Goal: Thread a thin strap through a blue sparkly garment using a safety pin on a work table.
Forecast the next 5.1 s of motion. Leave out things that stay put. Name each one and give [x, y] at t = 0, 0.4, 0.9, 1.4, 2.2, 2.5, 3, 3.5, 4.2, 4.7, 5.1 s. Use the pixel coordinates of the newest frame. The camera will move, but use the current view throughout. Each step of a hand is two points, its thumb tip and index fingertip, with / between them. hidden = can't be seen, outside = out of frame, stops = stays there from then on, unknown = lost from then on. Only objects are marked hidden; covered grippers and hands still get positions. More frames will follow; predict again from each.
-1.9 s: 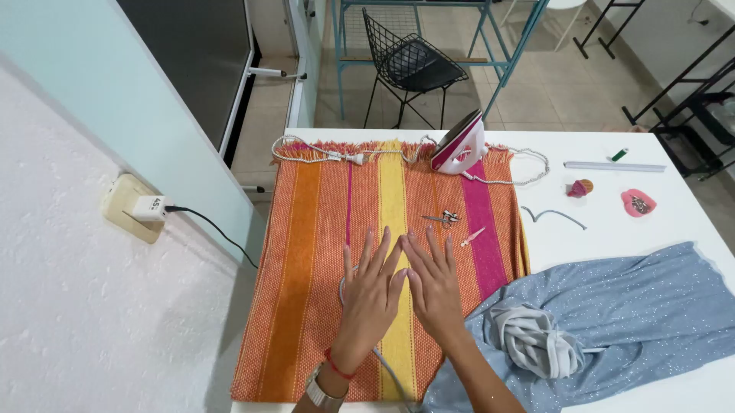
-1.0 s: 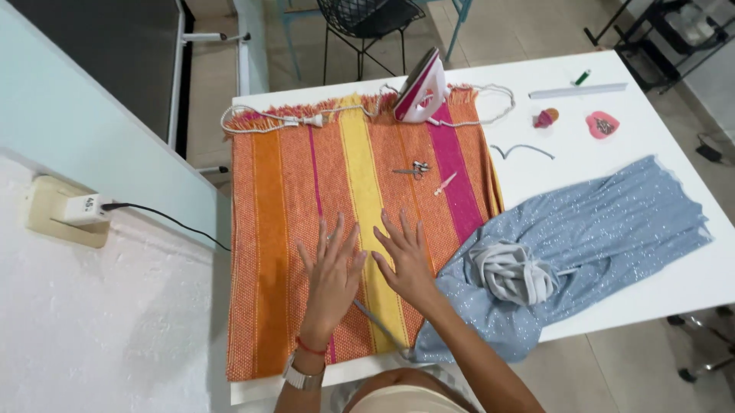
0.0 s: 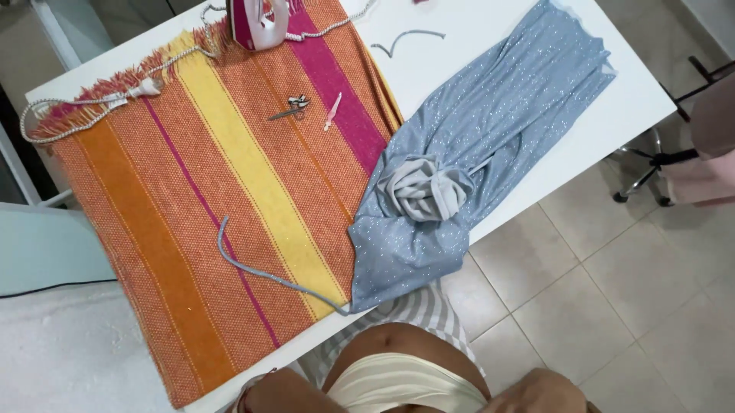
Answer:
blue sparkly garment: [471, 161] [490, 129] [481, 129] [485, 124] [481, 121] [478, 124] stops
left hand: [360, 392]/[359, 391] [437, 207]/[427, 197] [454, 193]/[444, 190] [464, 183]/[458, 181] [452, 197]/[449, 189] [452, 182]/[454, 184] [453, 182]/[455, 193] [453, 186]/[456, 193] [451, 191]/[452, 190] [437, 223]/[438, 212] [449, 210]/[452, 213]
right hand: outside [488, 174]/[482, 168] [452, 164]/[447, 170] [460, 164]/[457, 169] [473, 174]/[472, 180] [491, 197]/[489, 190] [513, 200]/[513, 189] [512, 211]/[514, 206] [453, 177]/[449, 177] [465, 203]/[454, 183] [467, 193]/[459, 192]

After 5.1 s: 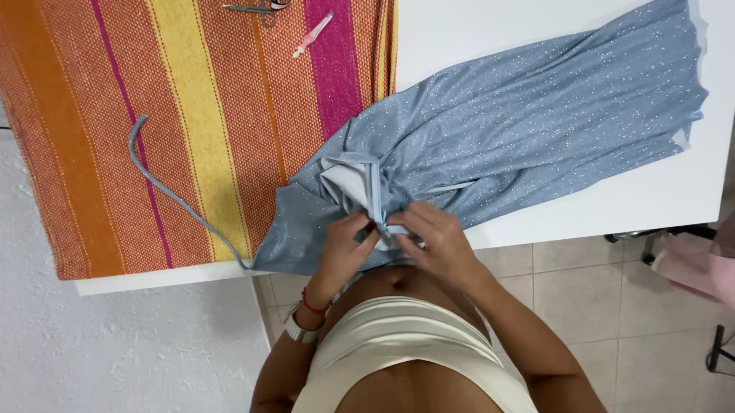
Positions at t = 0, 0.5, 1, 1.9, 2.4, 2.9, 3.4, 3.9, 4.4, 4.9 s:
left hand: [378, 227]/[378, 233] [374, 223]/[349, 227] [390, 239]/[379, 207] [380, 220]/[374, 209] [352, 203]/[352, 199] [350, 198]/[353, 199] [366, 218]/[367, 211] [377, 228]/[369, 209] [382, 230]/[370, 206] [363, 213]/[359, 194]
right hand: [393, 232]/[389, 224] [375, 255]/[362, 245] [384, 183]/[381, 187] [386, 177]/[393, 197] [378, 228]/[398, 200] [400, 207]/[407, 206] [413, 189]/[387, 192] [389, 177]/[395, 200] [392, 174]/[393, 197] [392, 178]/[396, 194]

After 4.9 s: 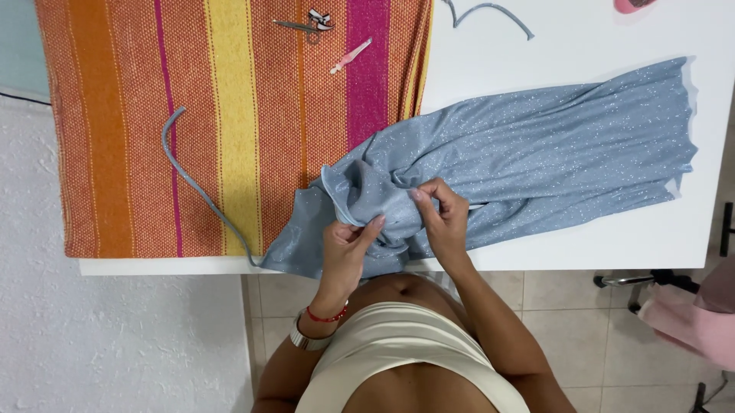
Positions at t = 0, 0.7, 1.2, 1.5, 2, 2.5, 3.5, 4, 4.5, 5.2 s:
blue sparkly garment: [465, 170] [463, 171] [464, 169] [463, 170] [461, 171] [460, 170] [429, 183] [442, 180] [449, 177] [460, 176]
left hand: [386, 217]/[383, 199] [371, 225]/[368, 222] [382, 215]/[378, 207] [378, 220]/[377, 211] [392, 228]/[387, 214] [390, 224]/[388, 213] [349, 202]/[350, 237] [346, 201]/[352, 222] [366, 238]/[376, 207] [409, 237]/[408, 214]
right hand: [414, 188]/[415, 203] [415, 193]/[420, 207] [414, 189]/[418, 205] [412, 188]/[415, 205] [413, 186]/[414, 204] [413, 189]/[414, 207] [408, 200]/[407, 216] [365, 258]/[386, 239] [392, 230]/[390, 221] [449, 214]/[438, 200]

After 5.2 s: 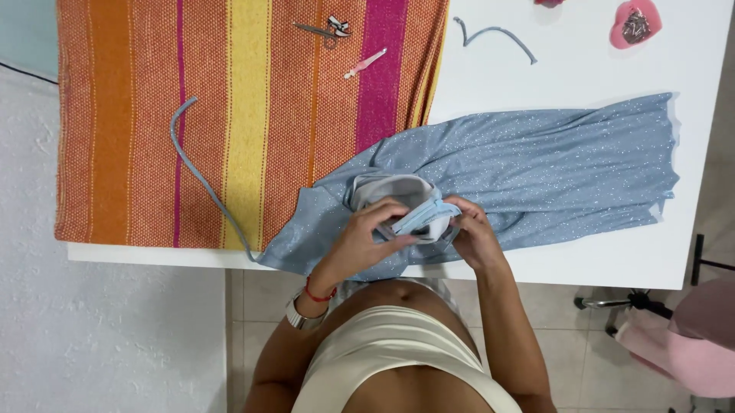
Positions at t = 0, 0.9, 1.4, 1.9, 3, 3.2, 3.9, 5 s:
blue sparkly garment: [465, 184] [472, 174] [474, 174] [477, 174] [476, 176] [476, 178] [482, 183] [508, 179]
left hand: [416, 237]/[415, 215] [411, 220]/[411, 213] [403, 208]/[405, 207] [393, 204]/[400, 218] [409, 214]/[418, 214] [411, 226]/[411, 214] [426, 212]/[425, 213] [432, 208]/[438, 222]
right hand: [450, 221]/[439, 206] [443, 208]/[447, 200] [454, 204]/[458, 199] [453, 208]/[453, 221] [436, 216]/[442, 215] [479, 202]/[479, 200] [484, 231]/[487, 225] [454, 217]/[461, 220]

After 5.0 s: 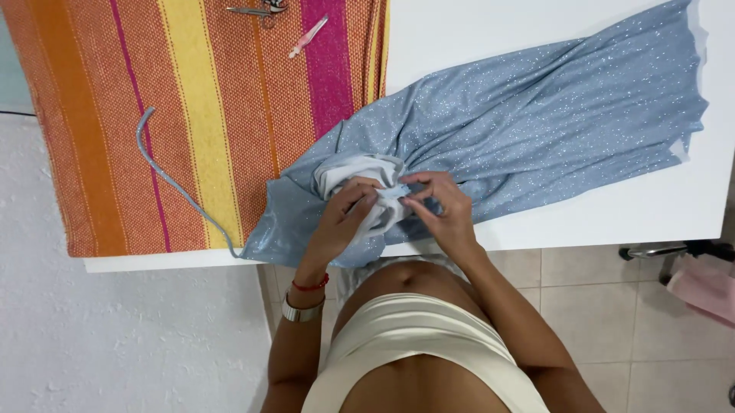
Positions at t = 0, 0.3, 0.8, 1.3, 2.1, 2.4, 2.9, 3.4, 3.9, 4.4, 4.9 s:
left hand: [372, 193]/[384, 206] [359, 192]/[373, 209] [381, 196]/[382, 210] [397, 207]/[391, 201] [390, 208]/[389, 213] [386, 205]/[392, 209] [389, 215]/[387, 206] [391, 217]/[388, 209] [391, 216]/[388, 209] stops
right hand: [401, 199]/[409, 201] [405, 194]/[411, 197] [403, 197]/[409, 196] [393, 202]/[400, 204] [397, 191]/[403, 193] [415, 184]/[415, 182] [414, 195]/[402, 201] stops

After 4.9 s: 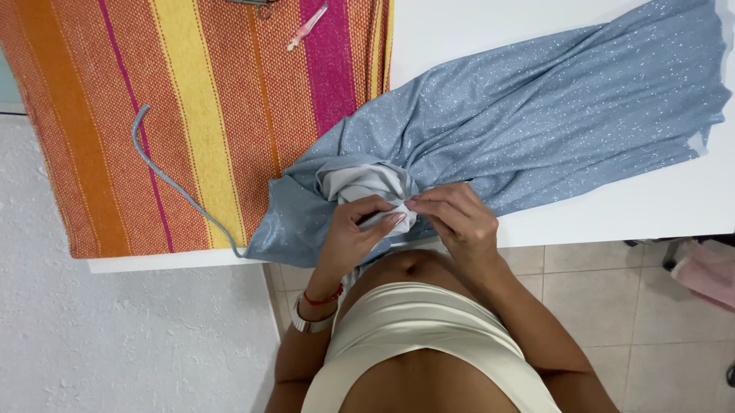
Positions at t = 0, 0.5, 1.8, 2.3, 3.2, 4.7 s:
left hand: [402, 215]/[400, 215] [398, 218]/[396, 208] [397, 210]/[394, 208] [399, 210]/[394, 209] [396, 204]/[399, 206] [415, 231]/[414, 224]
right hand: [420, 203]/[410, 208] [395, 221]/[397, 222] [415, 229]/[428, 221] [416, 225]/[421, 205] [407, 276]/[397, 277] [498, 192]/[502, 188]

